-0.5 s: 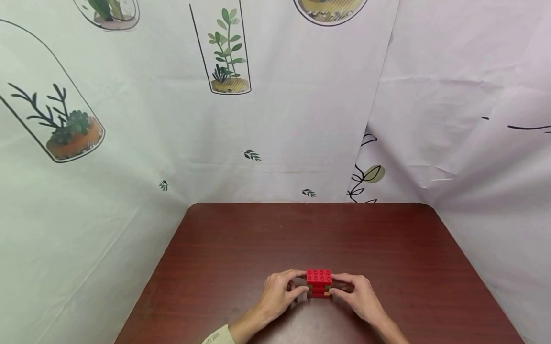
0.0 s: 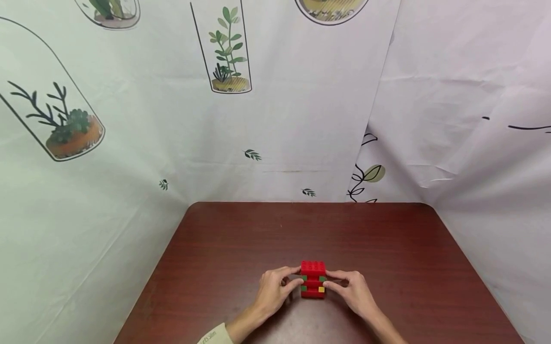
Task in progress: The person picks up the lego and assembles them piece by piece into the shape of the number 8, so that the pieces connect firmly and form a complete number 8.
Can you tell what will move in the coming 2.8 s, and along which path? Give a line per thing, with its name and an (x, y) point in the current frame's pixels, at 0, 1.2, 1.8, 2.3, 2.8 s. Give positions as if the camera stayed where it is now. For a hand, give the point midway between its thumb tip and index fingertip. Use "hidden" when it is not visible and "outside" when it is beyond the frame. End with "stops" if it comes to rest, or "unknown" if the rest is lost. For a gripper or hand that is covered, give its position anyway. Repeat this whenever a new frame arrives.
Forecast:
red, green and yellow lego figure 8: (313, 280) (309, 269) (308, 265) stops
left hand: (300, 279) (296, 267) (295, 265) stops
right hand: (321, 283) (316, 270) (314, 268) stops

